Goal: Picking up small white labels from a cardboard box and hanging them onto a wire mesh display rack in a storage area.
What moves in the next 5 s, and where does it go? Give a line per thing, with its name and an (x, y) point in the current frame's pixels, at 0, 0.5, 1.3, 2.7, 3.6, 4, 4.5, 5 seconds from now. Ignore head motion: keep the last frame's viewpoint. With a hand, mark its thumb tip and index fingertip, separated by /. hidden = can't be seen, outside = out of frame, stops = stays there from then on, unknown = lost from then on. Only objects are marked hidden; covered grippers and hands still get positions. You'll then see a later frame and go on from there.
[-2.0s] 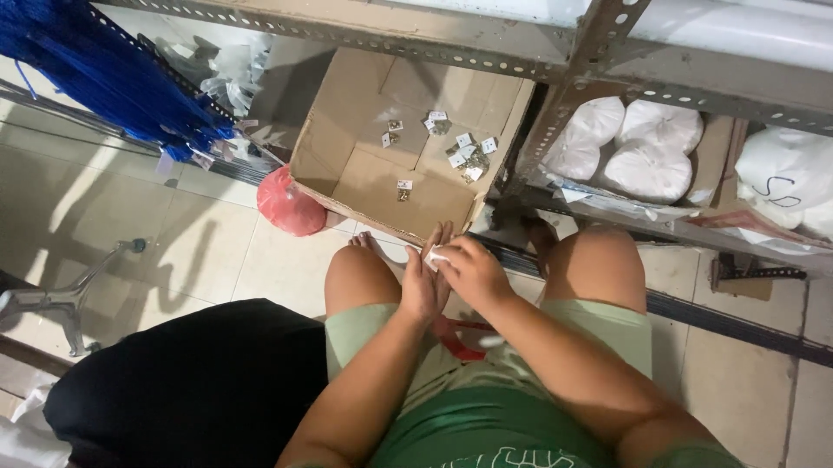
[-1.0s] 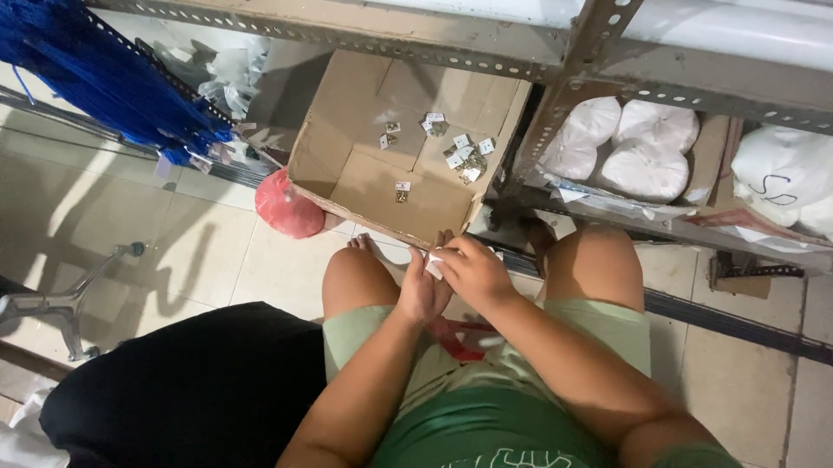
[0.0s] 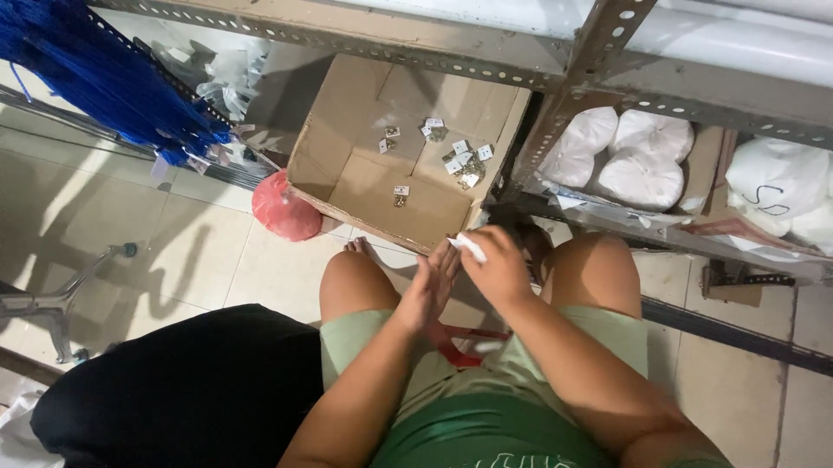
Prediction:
white wiping cloth: (470, 247) (453, 252) (452, 261) (460, 255) (444, 262) (447, 254) (453, 246) (448, 257)
small hardware packet with white label: (438, 265) (442, 260) (436, 248) (442, 250) (443, 250) (446, 248) (450, 259) (444, 249)
left hand: (415, 255)/(448, 239) (437, 255)/(447, 235) (434, 255)/(444, 254) (443, 257)/(448, 259) (446, 273)/(459, 260) (454, 268)/(461, 245) (456, 271)/(462, 246) (447, 264)/(454, 249)
right hand: (466, 248)/(466, 236) (453, 257)/(451, 244) (450, 262)/(446, 255) (456, 257)/(452, 247) (448, 264)/(445, 260) (454, 256)/(450, 251) (456, 251)/(453, 243) (453, 258)/(448, 251)

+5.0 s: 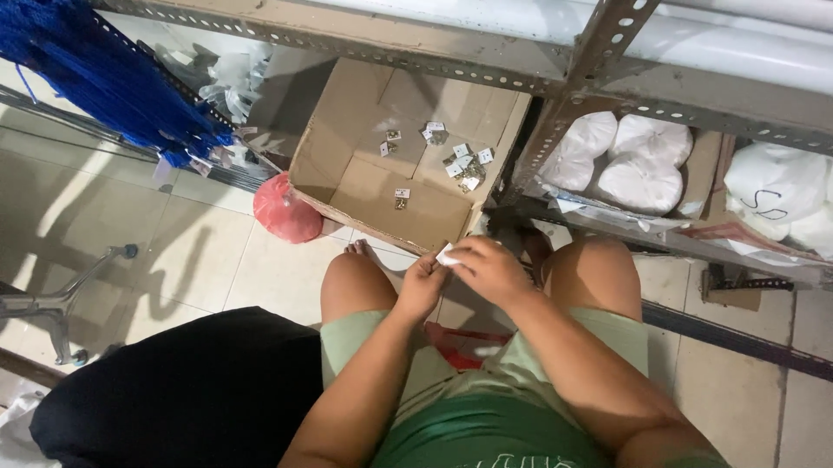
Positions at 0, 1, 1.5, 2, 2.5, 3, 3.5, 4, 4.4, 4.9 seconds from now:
white wiping cloth: (449, 259) (444, 263) (446, 263) (452, 260) (450, 251) (456, 249) (448, 266) (445, 267) (450, 254) (487, 249)
right hand: (454, 260)/(449, 253) (448, 265)/(445, 263) (451, 264)/(448, 263) (458, 261)/(454, 258) (456, 256)/(455, 253) (460, 252)/(455, 246) (451, 266)/(444, 264) (446, 270)/(442, 267) (455, 260)/(452, 256) (483, 234)/(483, 227)

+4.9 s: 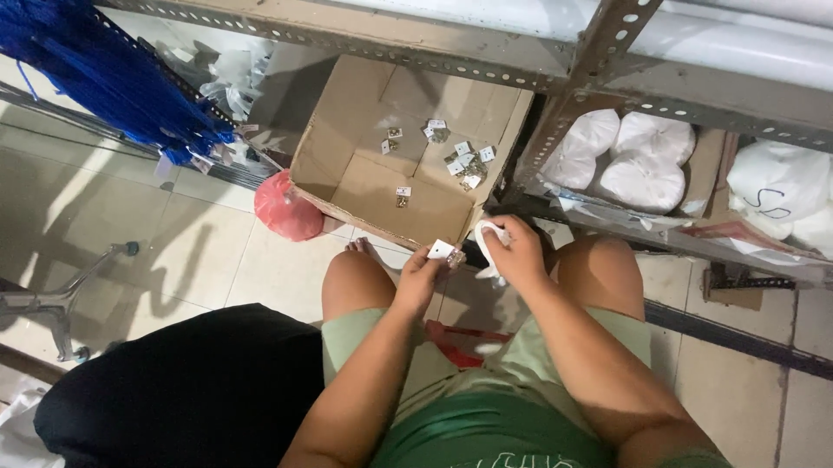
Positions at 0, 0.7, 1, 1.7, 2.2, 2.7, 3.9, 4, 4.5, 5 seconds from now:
white wiping cloth: (488, 247) (480, 254) (479, 252) (457, 254) (448, 248) (444, 255) (449, 253) (449, 249) (503, 244) (505, 247)
left hand: (448, 260)/(454, 244) (412, 245)/(432, 237) (420, 245)/(436, 250) (438, 248)/(446, 246) (427, 245)/(447, 254) (424, 258)/(447, 268) (416, 254)/(454, 249) (418, 251)/(454, 245) (428, 246)/(442, 258) (423, 241)/(439, 259)
right hand: (484, 232)/(485, 225) (474, 240)/(474, 234) (474, 240)/(476, 233) (453, 256)/(450, 246) (454, 254)/(453, 247) (448, 265)/(444, 259) (459, 257)/(451, 252) stops

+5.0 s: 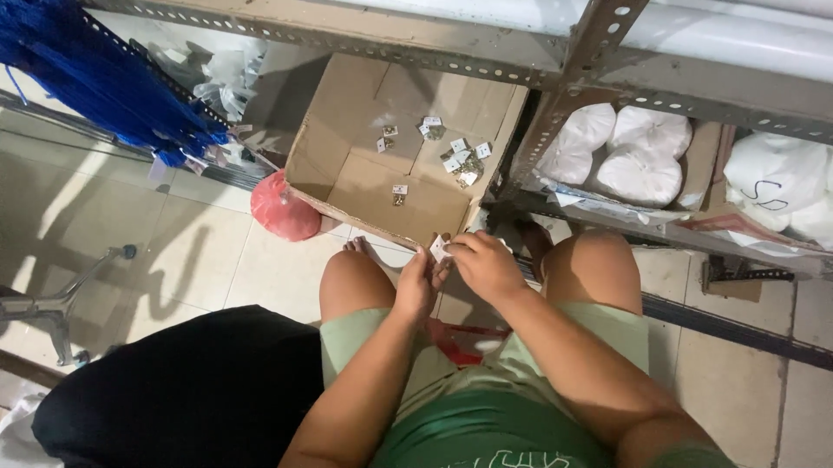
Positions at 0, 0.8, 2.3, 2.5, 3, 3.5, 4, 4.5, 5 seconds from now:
white wiping cloth: (502, 243) (452, 242) (456, 230) stops
small hardware packet with white label: (440, 247) (449, 257) (430, 216) (430, 179) hidden hidden hidden hidden hidden
left hand: (420, 239)/(436, 256) (429, 243)/(458, 252) (427, 216)/(427, 210) (422, 169)/(430, 160) unknown
right hand: (456, 253)/(450, 252) (458, 243)/(452, 237) (448, 216)/(441, 202) (444, 164)/(445, 157) unknown

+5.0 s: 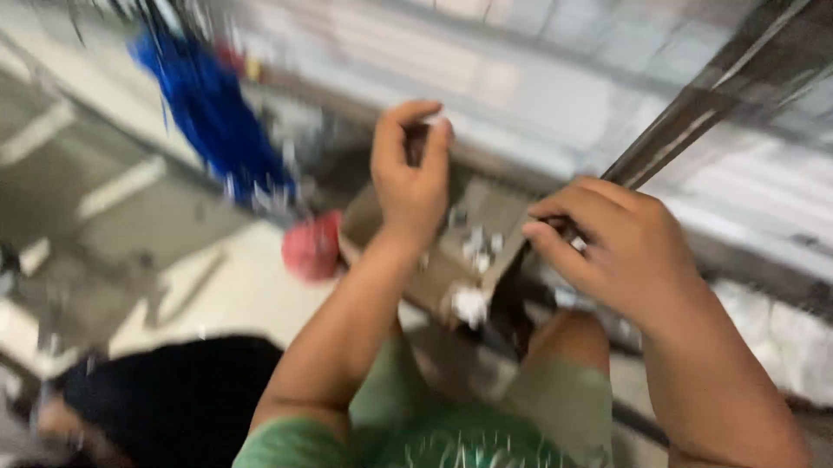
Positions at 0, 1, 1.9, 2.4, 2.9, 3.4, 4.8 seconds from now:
white wiping cloth: (469, 306) (469, 306) (469, 306) (469, 306) (466, 321) (461, 308) (481, 364)
small hardware packet with white label: hidden (473, 250) (480, 248) (451, 263) (436, 283) (419, 303) (471, 363)
left hand: (437, 125)/(434, 109) (407, 246)/(403, 237) (410, 247)/(406, 241) (446, 269)/(438, 240) (433, 285)/(430, 283) (417, 308)/(415, 309) (472, 361)/(471, 359)
right hand: (531, 225)/(532, 221) (466, 263)/(478, 245) (481, 239)/(480, 237) (456, 263)/(448, 250) (459, 313)/(463, 301) (477, 321)/(473, 300) (466, 393)/(484, 332)

